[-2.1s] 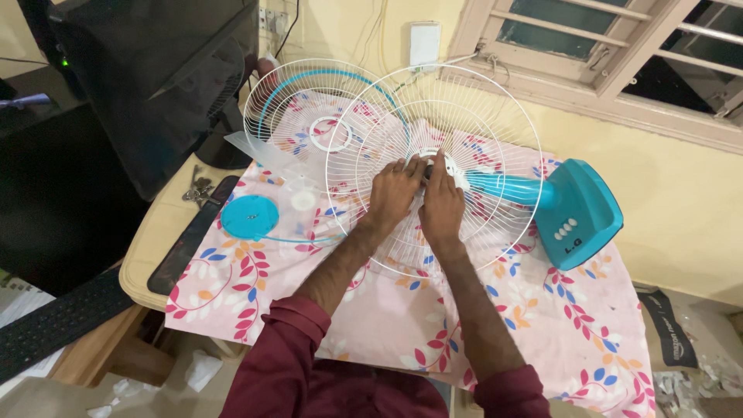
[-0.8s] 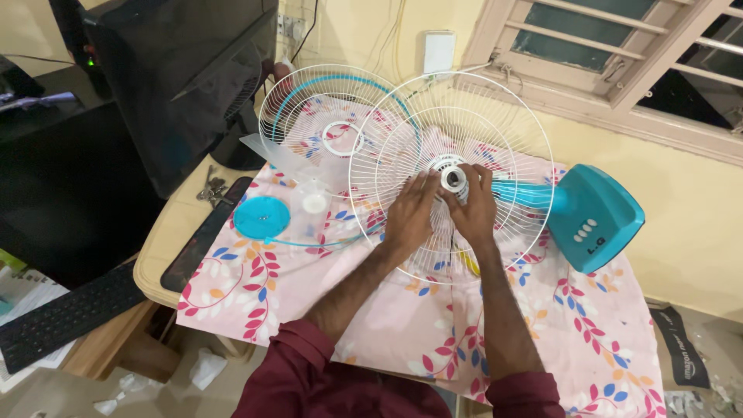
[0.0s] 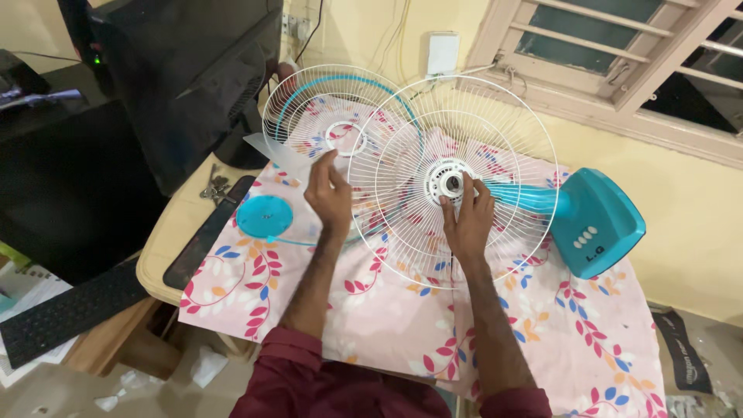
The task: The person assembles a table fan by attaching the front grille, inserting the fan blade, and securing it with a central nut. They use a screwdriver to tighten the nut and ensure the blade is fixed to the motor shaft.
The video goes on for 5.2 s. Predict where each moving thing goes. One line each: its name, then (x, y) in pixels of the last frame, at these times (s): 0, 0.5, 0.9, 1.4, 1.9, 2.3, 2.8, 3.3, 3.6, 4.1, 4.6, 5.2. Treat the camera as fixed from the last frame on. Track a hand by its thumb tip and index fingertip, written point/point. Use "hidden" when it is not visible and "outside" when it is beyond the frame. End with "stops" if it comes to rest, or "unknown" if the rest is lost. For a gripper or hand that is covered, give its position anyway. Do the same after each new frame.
translucent three-blade fan propeller: (308, 176) (308, 165) (319, 142) (428, 157) (435, 168) (441, 164) (456, 189) (464, 192) (460, 192) (448, 158) (455, 165) (458, 180)
left hand: (332, 164)/(335, 149) (327, 201)/(306, 160) (315, 176)/(319, 131) (424, 193)/(414, 147) (439, 199)/(412, 153) (446, 193)/(424, 146) (463, 214)/(447, 168) (467, 217)/(454, 170) (460, 214)/(451, 175) (425, 175)/(432, 153) (447, 190)/(434, 157) (464, 206)/(445, 163)
right hand: (443, 198)/(466, 174) (444, 200)/(468, 176) (445, 201)/(468, 177) (446, 206)/(468, 181) (452, 198)/(460, 179) (452, 190)/(453, 187) (461, 195)/(466, 179) (460, 204)/(469, 183) (456, 200)/(469, 182) (452, 190)/(461, 175) (459, 194)/(461, 185) (459, 197)/(465, 184)

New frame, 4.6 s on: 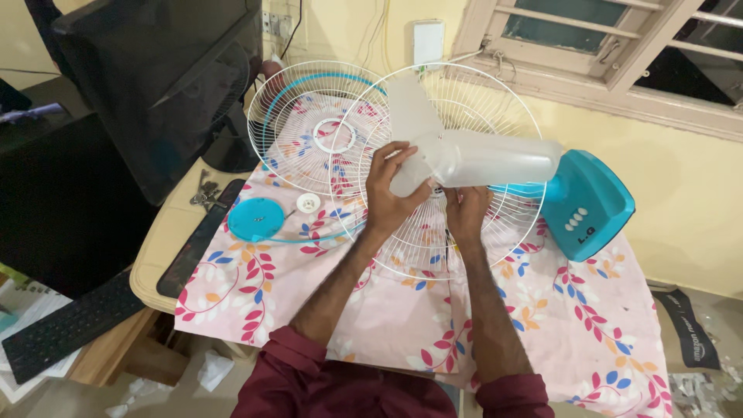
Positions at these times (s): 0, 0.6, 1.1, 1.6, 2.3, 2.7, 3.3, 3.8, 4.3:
translucent three-blade fan propeller: (437, 156) (441, 171) (450, 176) (445, 176) (444, 180) (446, 169) (442, 174) (440, 174) (432, 176)
white wire rear fan grille: (438, 171) (437, 168) (438, 168) (438, 168) (436, 173) (436, 168) (432, 170) (414, 170) (414, 170)
left hand: (430, 181)/(415, 148) (449, 196)/(427, 153) (453, 201)/(441, 160) (451, 203)/(438, 161) (431, 204)/(446, 167) (431, 186)/(449, 154) (431, 196)/(450, 160) (423, 202)/(443, 164) (425, 203)/(441, 151)
right hand: (445, 184)/(446, 174) (446, 187)/(451, 173) (449, 190)/(454, 171) (448, 191)/(453, 173) (447, 197)/(463, 179) (479, 174)/(463, 161) (427, 210)/(436, 179) (430, 208)/(454, 155) (425, 208)/(449, 157)

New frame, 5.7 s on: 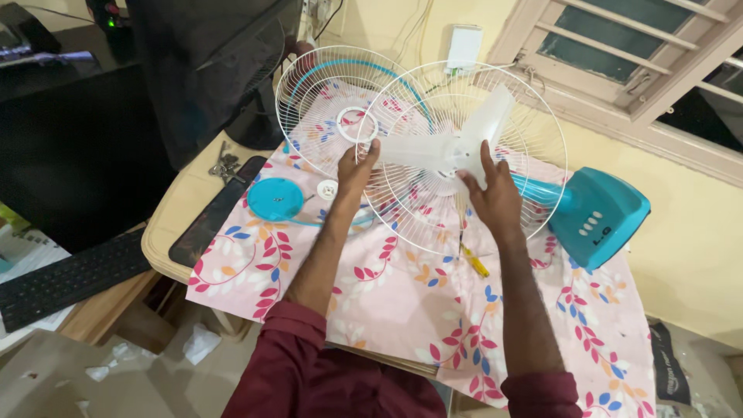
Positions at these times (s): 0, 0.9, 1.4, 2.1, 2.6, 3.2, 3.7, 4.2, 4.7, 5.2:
translucent three-blade fan propeller: (456, 154) (474, 158) (476, 166) (469, 172) (473, 170) (472, 172) (473, 176) (473, 180) (476, 189) (470, 181)
white wire rear fan grille: (461, 159) (461, 159) (466, 164) (481, 173) stops
left hand: (383, 147)/(375, 149) (394, 190)/(375, 147) (395, 194)/(377, 150) (410, 188)/(406, 150) (453, 188)/(471, 169) (464, 195)/(466, 177) (474, 190)/(476, 172) (469, 180)/(471, 176) (471, 190)/(473, 187) (462, 177)/(467, 176)
right hand: (463, 177)/(485, 145) (494, 166)/(496, 147) (497, 174)/(495, 150) (492, 185)/(497, 161) (490, 186)/(499, 161) (493, 190)/(497, 180) (492, 195)/(500, 199) (491, 207)/(498, 206) (506, 215)/(509, 208) (497, 276)/(500, 267)

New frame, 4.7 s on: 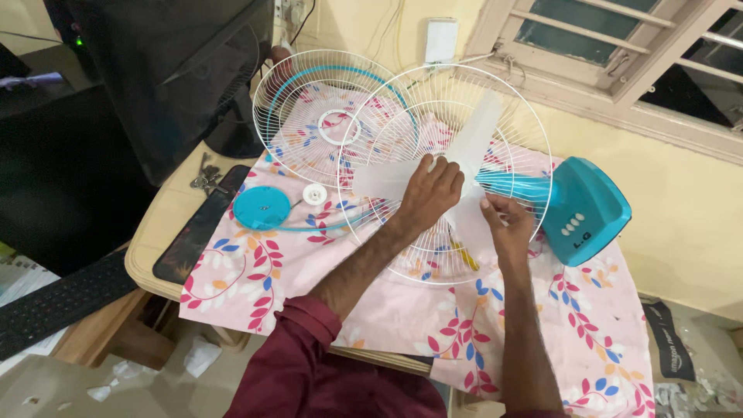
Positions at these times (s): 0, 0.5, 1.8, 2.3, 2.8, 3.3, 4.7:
yellow-handled screwdriver: (463, 253) (463, 253) (486, 183) (485, 185) (468, 185) (468, 184) (459, 169)
left hand: (448, 181)/(449, 178) (439, 169)/(443, 168) (446, 206)/(456, 164) (444, 205)/(454, 153) (442, 205)/(450, 147) (440, 203)/(452, 146) (435, 202)/(449, 146)
right hand: (485, 203)/(489, 196) (485, 265)/(487, 255) (493, 189)/(500, 183) (491, 185)/(496, 180) (464, 187)/(482, 186) (470, 198)/(473, 188) (472, 171)/(475, 162)

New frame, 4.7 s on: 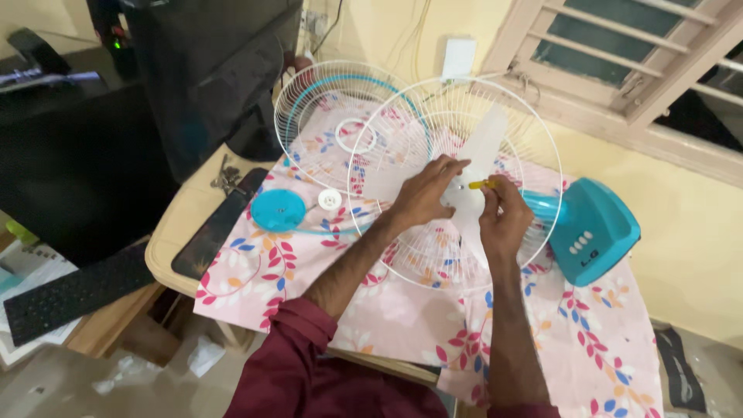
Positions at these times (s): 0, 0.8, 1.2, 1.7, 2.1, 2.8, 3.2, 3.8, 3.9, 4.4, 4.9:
yellow-handled screwdriver: (478, 185) (476, 178) (476, 180) (459, 187) (464, 175) (497, 190) (550, 268) (545, 282) (544, 285) (539, 301) (539, 301)
teal table fan body: (580, 226) (580, 226) (580, 226) (580, 226) (580, 226) (580, 226) (580, 226) (580, 226) (580, 226) (583, 242) (584, 242)
left hand: (452, 215)/(469, 162) (464, 219)/(459, 169) (454, 207)/(455, 171) (453, 212)/(449, 167) (455, 212)/(448, 166) (457, 214)/(448, 168) (458, 205)/(455, 177) (455, 190)/(460, 188) (455, 189)/(457, 186) (443, 189)/(448, 182) (453, 188)/(448, 180)
right hand: (490, 187)/(495, 179) (482, 182)/(484, 174) (484, 184)/(489, 172) (467, 196)/(462, 181) (472, 177)/(470, 167) (489, 196)/(495, 190) (535, 269)/(558, 267) (531, 267)/(537, 258) (533, 262)/(552, 247) (515, 240)/(531, 230) (500, 238)/(514, 233)

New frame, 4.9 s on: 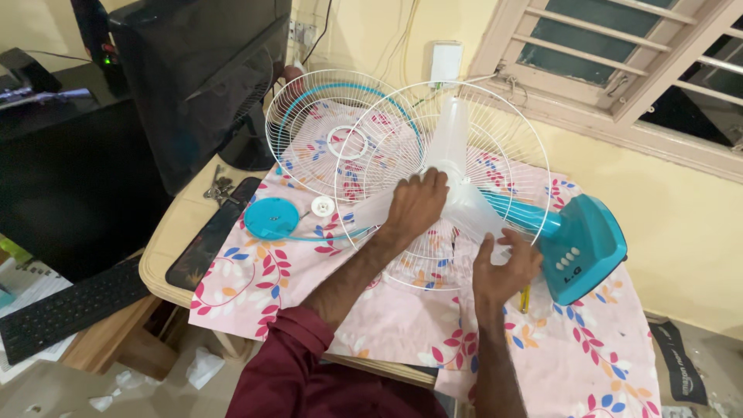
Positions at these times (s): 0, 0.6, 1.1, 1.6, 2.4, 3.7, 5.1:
left hand: (442, 192)/(437, 184) (435, 224)/(404, 186) (423, 210)/(401, 173) (412, 251)/(418, 241) (387, 207)/(393, 159) (414, 213)/(404, 154) (412, 243)/(381, 203)
right hand: (490, 239)/(503, 233) (501, 233)/(512, 228) (520, 242)/(526, 240) (517, 246)/(517, 241) (448, 252)/(483, 229) (488, 246)/(499, 241) (498, 249)/(501, 244)

